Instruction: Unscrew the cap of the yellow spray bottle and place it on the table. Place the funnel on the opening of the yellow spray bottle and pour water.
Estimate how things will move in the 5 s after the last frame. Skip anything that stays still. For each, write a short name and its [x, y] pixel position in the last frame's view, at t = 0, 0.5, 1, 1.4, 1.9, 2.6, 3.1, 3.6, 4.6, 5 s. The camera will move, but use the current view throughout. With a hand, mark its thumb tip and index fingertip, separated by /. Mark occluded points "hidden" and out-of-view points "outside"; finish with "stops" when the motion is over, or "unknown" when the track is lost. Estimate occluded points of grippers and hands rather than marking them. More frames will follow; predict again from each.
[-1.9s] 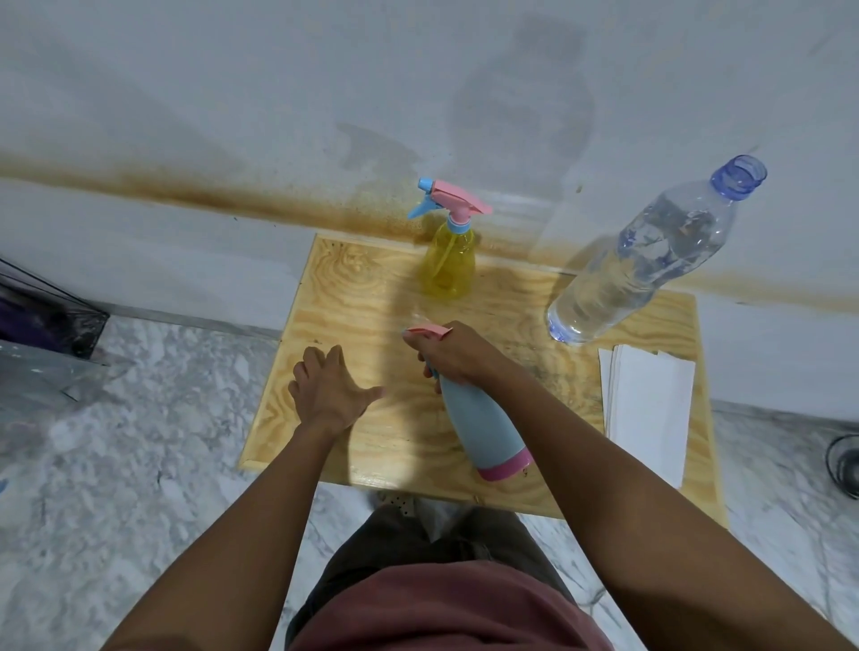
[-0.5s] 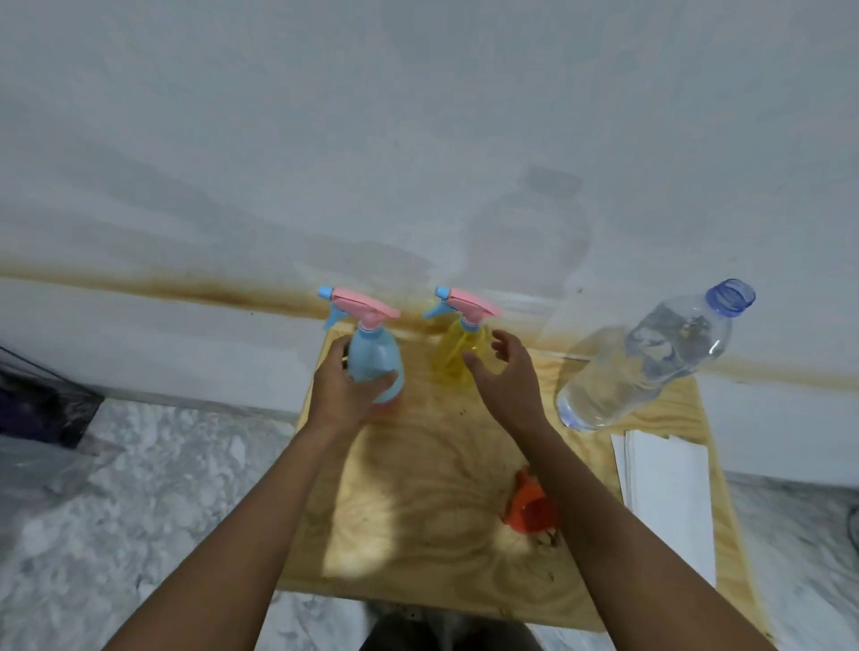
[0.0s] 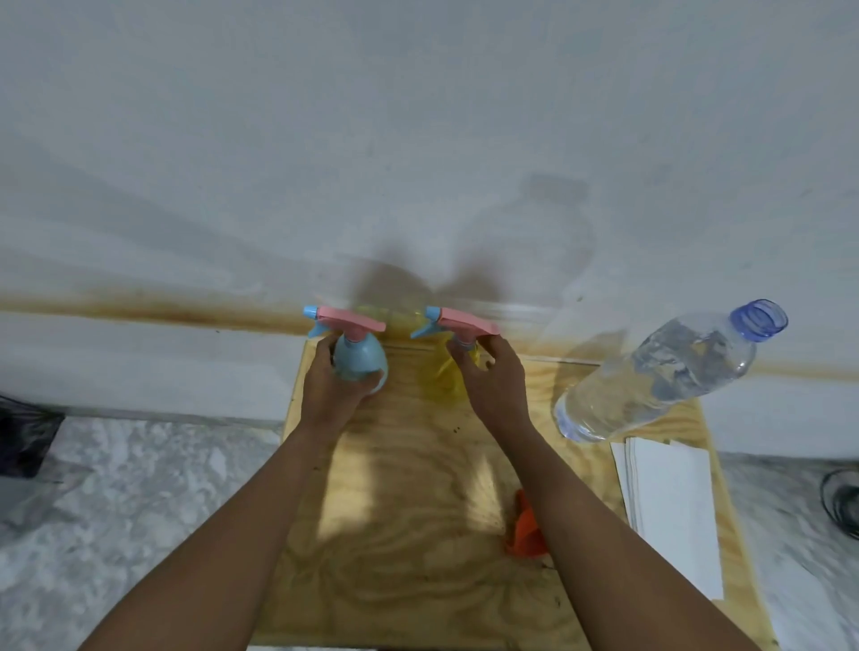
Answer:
yellow spray bottle body: [450, 370] [453, 403] [463, 476] [482, 501] [499, 488] [487, 491] [481, 479] [465, 476] [454, 492] [456, 491]
pink and blue spray nozzle with tube: [459, 323] [471, 335] [490, 368] [493, 385] [523, 354] [523, 368] [559, 373] [761, 305] [489, 429] [494, 431]
left hand: [381, 375]/[349, 338] [429, 437]/[373, 383] [499, 511]/[457, 422] [509, 532]/[477, 425] [523, 519]/[506, 434] [520, 517]/[481, 419] [515, 524]/[486, 457] [493, 524]/[460, 460] [486, 521]/[461, 475] [490, 522]/[460, 473]
right hand: [452, 341]/[462, 335] [463, 360]/[474, 347] [472, 419]/[485, 389] [487, 428]/[478, 409] [515, 410]/[509, 371] [535, 417]/[520, 385] [536, 425]/[560, 388] [727, 360]/[708, 331] [495, 445]/[495, 454] [504, 450]/[508, 440]

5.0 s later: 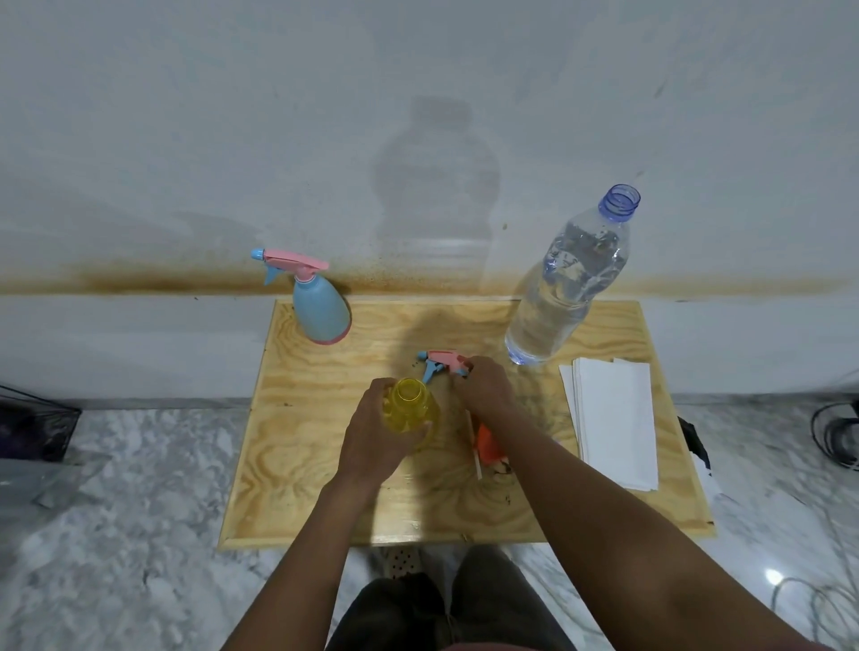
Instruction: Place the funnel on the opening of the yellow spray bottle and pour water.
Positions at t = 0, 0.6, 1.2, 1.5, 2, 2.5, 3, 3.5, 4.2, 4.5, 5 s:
yellow spray bottle body: [408, 409] [412, 405] [418, 406] [423, 407] [423, 406] [423, 395] [416, 410] stops
large clear water bottle: [568, 282] [568, 282] [589, 288] [591, 284] [631, 274] [638, 338] [601, 456] [588, 388] [598, 369] stops
left hand: [432, 425]/[403, 386] [440, 407]/[413, 377] [441, 408]/[404, 374] [433, 397]/[412, 378] [433, 397]/[410, 380] [435, 385]/[410, 366] [435, 396]/[408, 374] stops
right hand: [454, 375]/[461, 370] [574, 305]/[628, 273] [556, 270]/[605, 230] [560, 264]/[606, 226] [590, 243]/[645, 189] [581, 272]/[601, 204] [537, 369]/[537, 306] [548, 332]/[577, 273] [572, 332]/[622, 286] [565, 357]/[626, 300] [505, 443]/[507, 427]

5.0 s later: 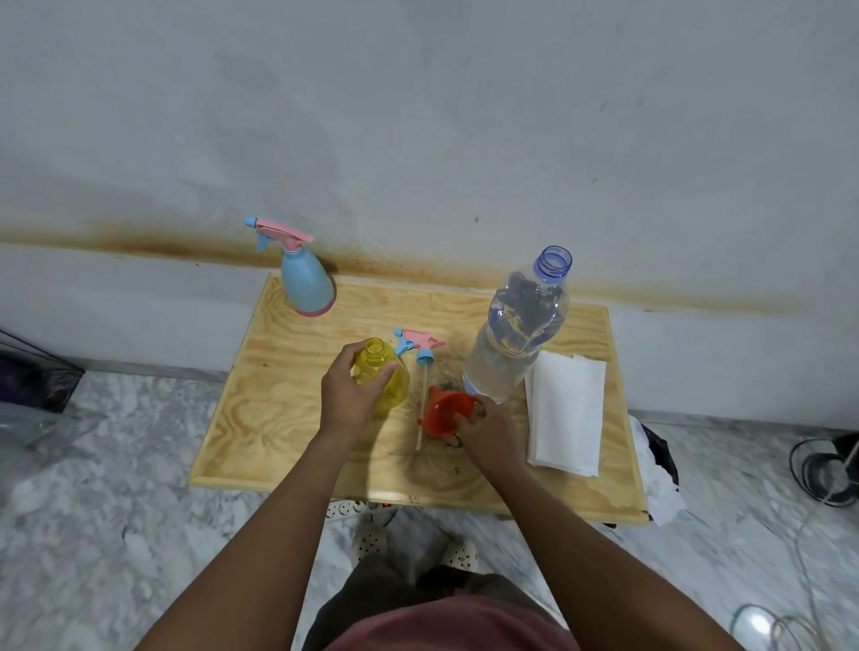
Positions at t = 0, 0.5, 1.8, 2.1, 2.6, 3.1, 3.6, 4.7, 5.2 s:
orange funnel: [447, 412] [444, 403] [376, 336] stops
large clear water bottle: [518, 329] [518, 329] [518, 329] [518, 329] [514, 330] [484, 346] [480, 394] [493, 432] [494, 436]
left hand: [393, 365]/[374, 347] [395, 363]/[376, 343] [344, 331]/[335, 311] [346, 330]/[346, 314] stops
right hand: [458, 414]/[463, 403] [468, 390]/[465, 387] [419, 312]/[429, 293] [499, 324]/[578, 299] [505, 304]/[559, 271] [461, 309]/[488, 255] [438, 334]/[439, 289] [430, 360]/[425, 349] [427, 363]/[419, 347]

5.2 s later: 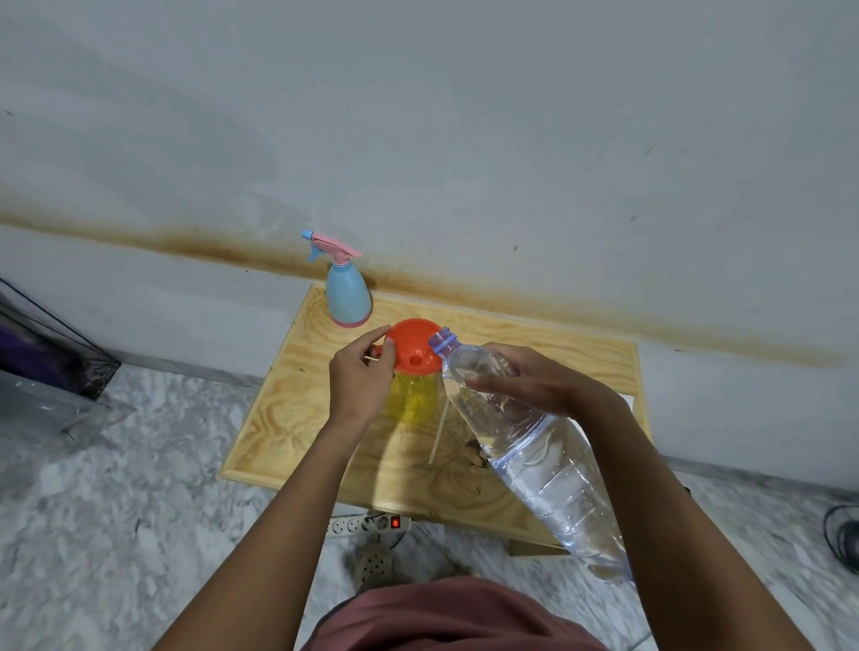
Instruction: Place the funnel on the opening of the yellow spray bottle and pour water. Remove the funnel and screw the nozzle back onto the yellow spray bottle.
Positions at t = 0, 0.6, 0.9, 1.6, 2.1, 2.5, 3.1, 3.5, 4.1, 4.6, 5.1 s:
large clear water bottle: [530, 450] [531, 452] [532, 453] [533, 450] [534, 449] [534, 443] [538, 368] [546, 295] [544, 295] [542, 283] [542, 283]
right hand: [468, 376]/[458, 362] [467, 373]/[459, 366] [465, 374]/[463, 369] [469, 375]/[467, 368] [463, 375]/[463, 368] [462, 379]/[459, 358] [533, 315]/[542, 273] [537, 256]/[576, 228] [532, 265]/[580, 240] [522, 311]/[569, 302] [454, 338]/[451, 336]

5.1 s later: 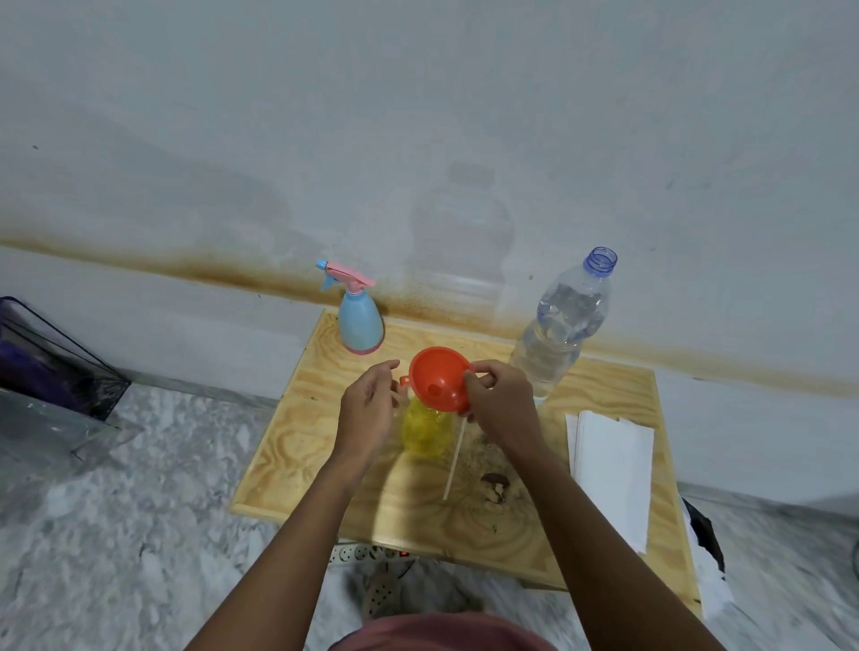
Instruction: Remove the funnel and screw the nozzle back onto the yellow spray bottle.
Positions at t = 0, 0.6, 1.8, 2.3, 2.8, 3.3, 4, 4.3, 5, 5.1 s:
yellow spray bottle body: [425, 427] [427, 427] [427, 420] [427, 421] [426, 412] [417, 402] [412, 401] [414, 400] [416, 391] [416, 392]
pink and blue spray nozzle with tube: hidden hidden [463, 379] [457, 379] [488, 291] [491, 272] [420, 325] [412, 321] [423, 284] [429, 293]
orange funnel: [440, 378] [454, 381] [486, 441] stops
left hand: [387, 370]/[403, 360] [444, 418]/[431, 391] [444, 421]/[434, 390] [449, 423]/[424, 382] [445, 423]/[425, 383] [431, 415]/[412, 372] [432, 402]/[410, 372] [434, 400]/[415, 357] [436, 378]/[429, 344] [437, 378]/[429, 341]
right hand: [470, 373]/[468, 370] [477, 369]/[472, 361] [471, 382]/[479, 382] [465, 394]/[477, 396] [490, 317]/[486, 315] [490, 295]/[494, 276] [420, 350]/[426, 335] [426, 346]/[430, 347] [415, 323]/[428, 306] [408, 322]/[425, 305]

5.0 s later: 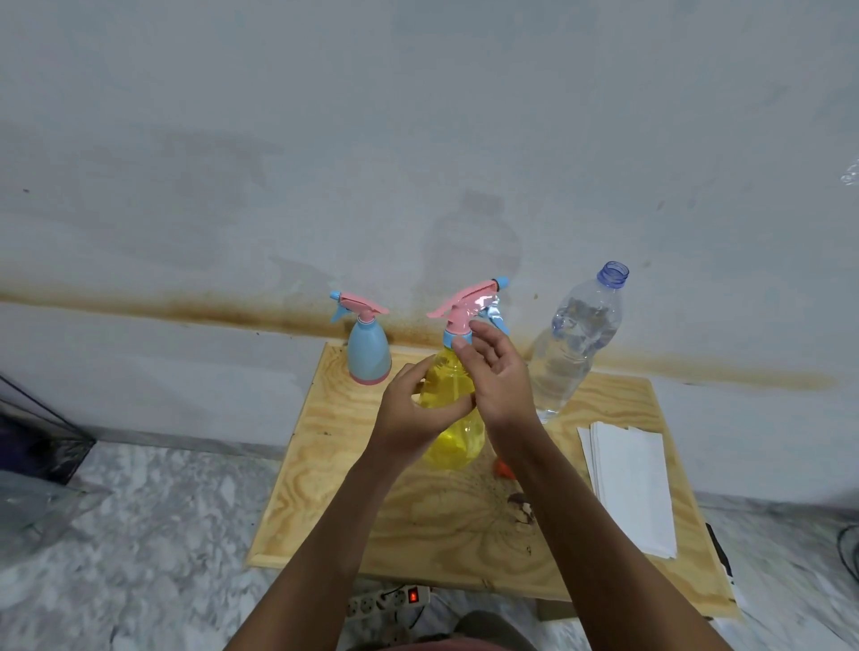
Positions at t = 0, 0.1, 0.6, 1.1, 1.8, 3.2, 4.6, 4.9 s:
yellow spray bottle body: [451, 411] [452, 412] [461, 416] [470, 419] [464, 424] [487, 491] [451, 412] [424, 362]
pink and blue spray nozzle with tube: [470, 301] [478, 308] [462, 303] [469, 313] [469, 321] [424, 406] [436, 340] [432, 312]
left hand: [475, 395]/[464, 362] [478, 394]/[464, 359] [485, 397]/[477, 361] [498, 405]/[489, 375] [489, 414]/[482, 384] [388, 472]/[342, 456] [468, 429]/[434, 391] [442, 382]/[411, 348]
right hand: [453, 341]/[463, 324] [447, 341]/[461, 323] [456, 345]/[468, 318] [475, 342]/[483, 340] [465, 344]/[477, 336] [398, 406]/[405, 425] [419, 356]/[427, 335] [426, 334]/[432, 323]

